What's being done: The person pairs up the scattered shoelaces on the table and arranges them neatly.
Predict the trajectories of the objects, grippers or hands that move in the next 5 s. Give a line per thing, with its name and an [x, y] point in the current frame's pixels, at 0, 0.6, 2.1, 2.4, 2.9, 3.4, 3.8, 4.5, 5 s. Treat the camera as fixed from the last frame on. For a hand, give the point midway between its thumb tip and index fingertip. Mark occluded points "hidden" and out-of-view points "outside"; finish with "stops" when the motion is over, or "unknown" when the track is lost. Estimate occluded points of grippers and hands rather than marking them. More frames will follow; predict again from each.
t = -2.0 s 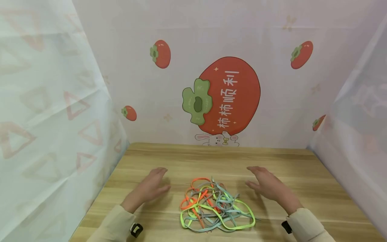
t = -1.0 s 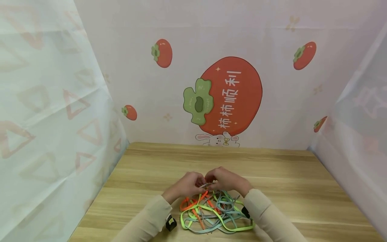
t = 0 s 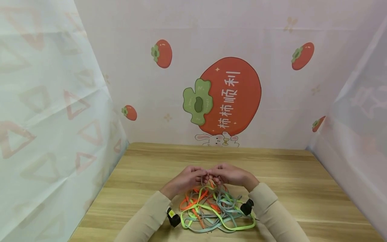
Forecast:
gray shoelace: [216, 185] [223, 184] [224, 169] [224, 169] [221, 168] [220, 169] [218, 170] [218, 174] [218, 174]
left hand: [205, 174] [203, 170] [167, 177] [158, 176] [145, 176] [135, 176] [131, 175] [129, 173] [129, 171]
right hand: [206, 177] [214, 168] [241, 173] [245, 172] [253, 171] [268, 171] [280, 173] [298, 177] [304, 177]

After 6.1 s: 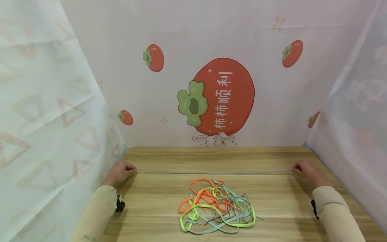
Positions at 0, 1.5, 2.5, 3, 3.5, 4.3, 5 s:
gray shoelace: [226, 212] [226, 212] [226, 212] [226, 212] [218, 200] [215, 193] [219, 191]
left hand: [133, 172] [141, 168] [187, 183] [205, 196] [214, 202] [212, 195] [198, 188]
right hand: [292, 171] [278, 173] [228, 192] [222, 204] [215, 205] [210, 195] [215, 190]

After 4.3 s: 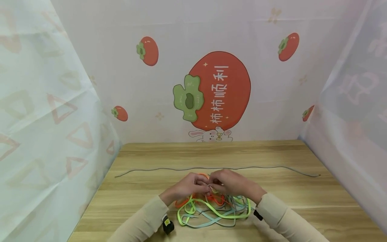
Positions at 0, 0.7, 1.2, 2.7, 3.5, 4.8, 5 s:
gray shoelace: [212, 188] [216, 185] [218, 181] [215, 180] [216, 178] [214, 176] [214, 175]
left hand: [209, 189] [195, 183] [182, 185] [146, 183] [134, 181] [123, 175] [121, 174]
right hand: [207, 189] [211, 184] [218, 184] [238, 182] [260, 180] [288, 179] [293, 179]

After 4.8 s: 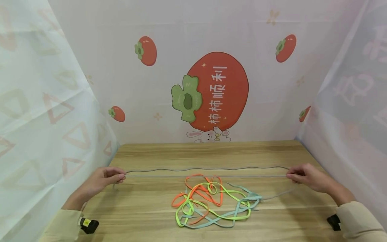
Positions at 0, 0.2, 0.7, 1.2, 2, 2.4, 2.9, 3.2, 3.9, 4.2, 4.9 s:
left hand: [120, 177] [118, 175] [116, 175] [113, 177] [113, 174] [115, 173] [118, 172] [119, 174] [120, 182] [121, 180] [133, 174]
right hand: [286, 179] [291, 179] [298, 180] [308, 184] [307, 173] [304, 171] [298, 169] [295, 171] [293, 175] [293, 175] [280, 170]

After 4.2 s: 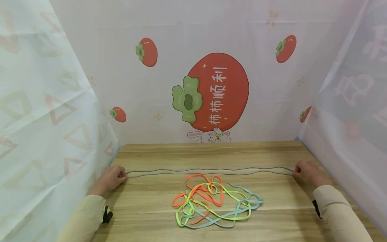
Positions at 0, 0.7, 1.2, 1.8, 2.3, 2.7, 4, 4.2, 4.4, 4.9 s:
neon yellow shoelace: [199, 185] [199, 185] [199, 185] [199, 185] [208, 184] [208, 180] [208, 176] [207, 176] [207, 176] [202, 176]
left hand: [122, 180] [134, 174] [161, 177] [193, 185] [206, 187] [211, 184] [195, 182] [190, 184] [185, 184] [171, 186]
right hand: [294, 175] [281, 170] [252, 175] [222, 184] [211, 187] [208, 181] [220, 177] [223, 177] [226, 177] [231, 176]

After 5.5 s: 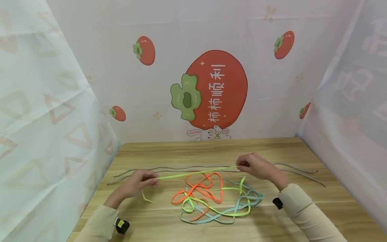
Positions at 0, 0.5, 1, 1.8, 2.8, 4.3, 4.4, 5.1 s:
neon yellow shoelace: [198, 173] [197, 172] [195, 171] [197, 170] [204, 163] stops
left hand: [155, 182] [143, 180] [131, 179] [125, 176] [135, 166] [138, 167] [141, 168] [182, 189]
right hand: [236, 170] [242, 169] [248, 167] [263, 169] [270, 162] [259, 160] [254, 162] [222, 194]

